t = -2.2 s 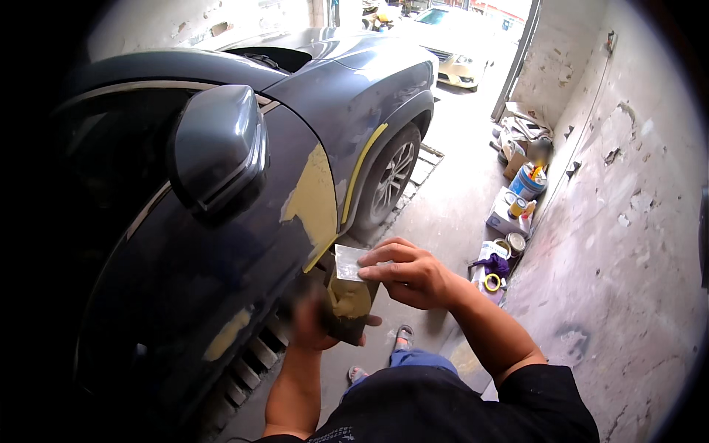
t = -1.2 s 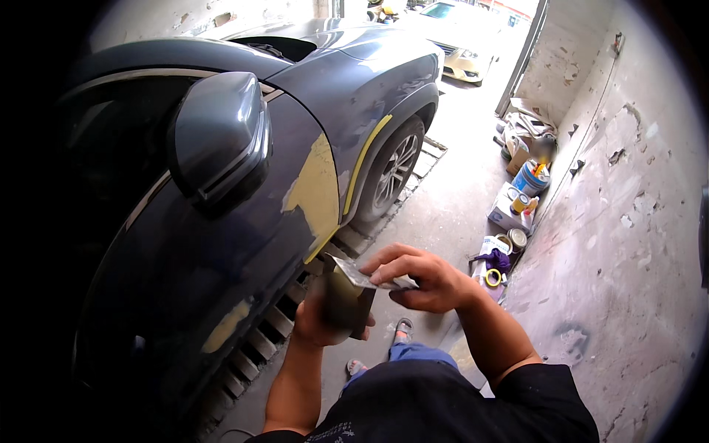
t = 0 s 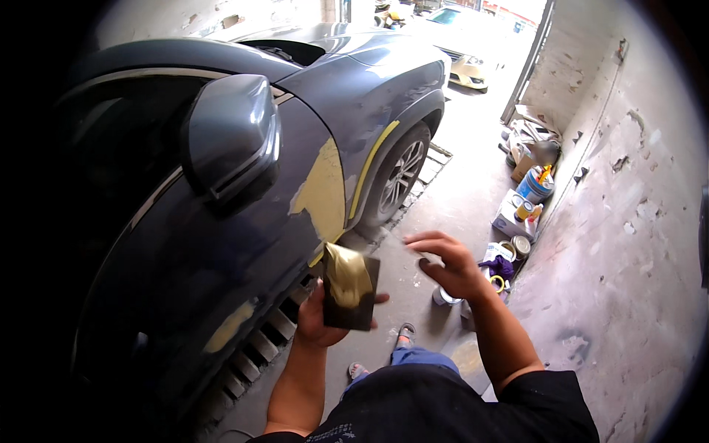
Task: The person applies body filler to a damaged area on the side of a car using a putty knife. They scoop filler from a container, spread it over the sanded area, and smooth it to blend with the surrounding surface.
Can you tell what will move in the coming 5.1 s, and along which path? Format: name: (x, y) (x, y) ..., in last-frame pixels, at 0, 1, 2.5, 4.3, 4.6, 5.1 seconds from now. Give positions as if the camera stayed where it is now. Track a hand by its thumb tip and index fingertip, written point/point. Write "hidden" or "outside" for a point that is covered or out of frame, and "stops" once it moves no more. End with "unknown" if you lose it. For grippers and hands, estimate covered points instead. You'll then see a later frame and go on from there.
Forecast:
wide metal putty blade with yellow filler: (350, 288) (355, 284) (336, 254) (315, 315) stops
metal putty spreader: (403, 248) (387, 303) (393, 235) (309, 216) (308, 209) (314, 197)
left hand: (314, 279)/(358, 264) (351, 296)/(363, 269) (319, 257)/(336, 247) (303, 316)/(313, 310) stops
right hand: (426, 266)/(414, 252) (391, 294)/(387, 276) (395, 251)/(392, 236) (315, 231)/(303, 221) (312, 225)/(298, 214) (321, 214)/(306, 202)

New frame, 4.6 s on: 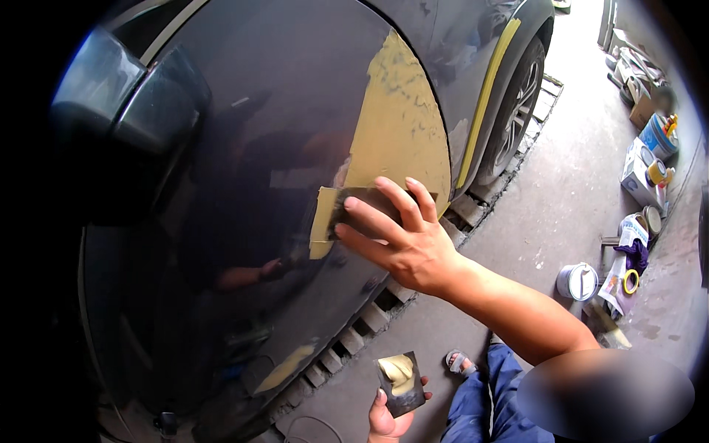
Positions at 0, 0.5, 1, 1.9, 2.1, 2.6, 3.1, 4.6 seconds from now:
wide metal putty blade with yellow filler: (400, 383) (402, 382) (398, 378) (392, 341) (384, 301) (360, 278) (412, 350) hidden
metal putty spreader: (369, 214) (378, 187) (384, 154) (414, 292) (453, 232) (434, 220) (380, 81) (406, 70)
left hand: (380, 394)/(400, 368) (381, 393)/(402, 367) (374, 390)/(397, 360) (339, 334)/(398, 314) (325, 311)/(388, 271) (347, 333)/(353, 271) (376, 362)/(404, 331) unknown
right hand: (382, 247)/(347, 232) (399, 223)/(360, 204) (411, 190)/(368, 172) (470, 310)/(433, 279) (477, 274)/(455, 243) (466, 259)/(443, 233) (423, 122)/(373, 95) (442, 111)/(397, 76)

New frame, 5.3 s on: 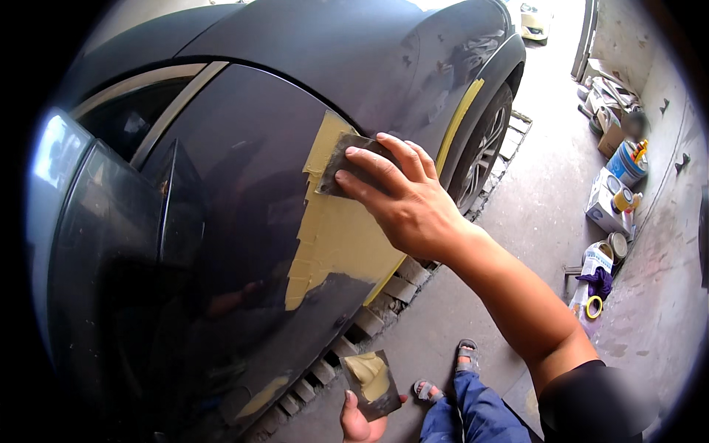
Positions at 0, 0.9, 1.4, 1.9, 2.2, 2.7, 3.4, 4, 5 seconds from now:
wide metal putty blade with yellow filler: (371, 384) (364, 391) (357, 397) (346, 404) (339, 403) (330, 372) (384, 343) (373, 381) (354, 403)
metal putty spreader: (354, 167) (344, 226) (344, 260) (325, 292) (343, 289) (368, 312) (422, 357) (412, 216) (339, 181)
left hand: (345, 394)/(364, 370) (338, 400)/(358, 375) (330, 407)/(352, 382) (319, 416)/(345, 388) (310, 412)/(335, 387) (292, 382)/(329, 351) (380, 378)/(390, 352) (325, 370)/(390, 366) (313, 402)/(353, 384)
right hand: (386, 204)/(348, 178) (365, 256)/(333, 239) (357, 286)/(332, 273) (340, 312)/(318, 302) (352, 313)/(331, 302) (423, 352)/(402, 331) (440, 350)/(421, 315) (421, 255)/(412, 210) (336, 222)/(338, 167)

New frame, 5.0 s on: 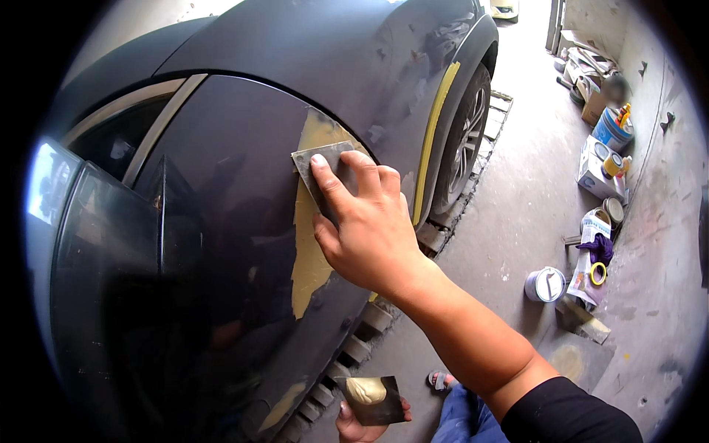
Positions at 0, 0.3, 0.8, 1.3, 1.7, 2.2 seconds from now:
wide metal putty blade with yellow filler: (372, 400) (372, 403) (367, 408) (343, 414) (315, 417) (300, 414)
metal putty spreader: (327, 177) (321, 202) (317, 243) (311, 273) (310, 294) (310, 312)
left hand: (331, 405)/(369, 381) (331, 409)/(367, 384) (323, 416)/(377, 391) (300, 423)/(348, 395) (299, 436)/(309, 400) (300, 439)/(292, 400)
right hand: (329, 219)/(323, 163) (323, 244)/(314, 190) (322, 282)/(309, 235) (317, 311)/(304, 271) (315, 327)/(302, 292) (311, 342)/(300, 312)

